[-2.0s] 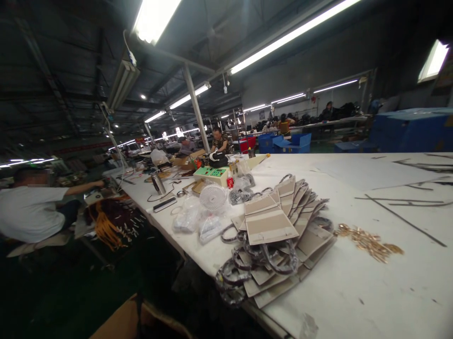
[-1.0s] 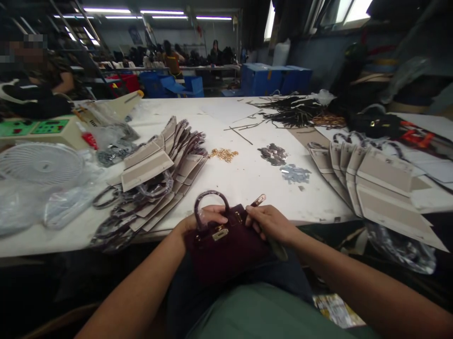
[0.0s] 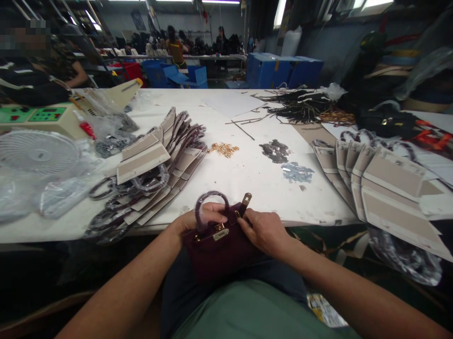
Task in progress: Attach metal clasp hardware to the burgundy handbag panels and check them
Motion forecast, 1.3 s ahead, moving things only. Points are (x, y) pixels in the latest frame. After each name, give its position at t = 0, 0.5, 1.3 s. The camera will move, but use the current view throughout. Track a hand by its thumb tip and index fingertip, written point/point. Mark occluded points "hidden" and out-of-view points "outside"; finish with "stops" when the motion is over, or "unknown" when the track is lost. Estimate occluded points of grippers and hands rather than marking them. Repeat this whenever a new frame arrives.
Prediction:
burgundy handbag panel with beige lining: (223, 248) (226, 246) (230, 230)
left hand: (228, 222)/(237, 214) (229, 223)/(239, 216) (211, 209)/(212, 200)
right hand: (240, 219)/(245, 221) (242, 220)/(243, 216) (253, 199)/(253, 214)

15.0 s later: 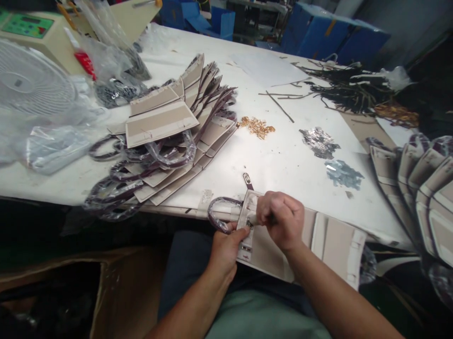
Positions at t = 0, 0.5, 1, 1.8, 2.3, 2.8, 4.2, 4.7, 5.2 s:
burgundy handbag panel with beige lining: (299, 242) (297, 249) (299, 250) (307, 254) (298, 250) (296, 246) (296, 248) (293, 256) (294, 257)
small hand tool with pale handle: (259, 220) (237, 226) (253, 227) hidden hidden (296, 218) (350, 208) (300, 228) hidden
small metal backing plate: hidden hidden hidden hidden hidden hidden (300, 178) (255, 197) (253, 200)
left hand: (253, 228)/(251, 226) (252, 230)/(249, 228) (252, 231)/(250, 227) (245, 222)/(238, 198) (247, 210)/(252, 197) (247, 205)/(252, 195) (247, 210)/(253, 197) (249, 212)/(252, 198) (249, 204)/(250, 194)
right hand: (272, 197)/(271, 217) (225, 204)/(241, 225) (266, 202)/(267, 227) (261, 201)/(257, 199) (262, 198)/(261, 201) (259, 196)/(257, 195) (308, 182)/(304, 182) (261, 202)/(257, 201) (261, 201)/(257, 198)

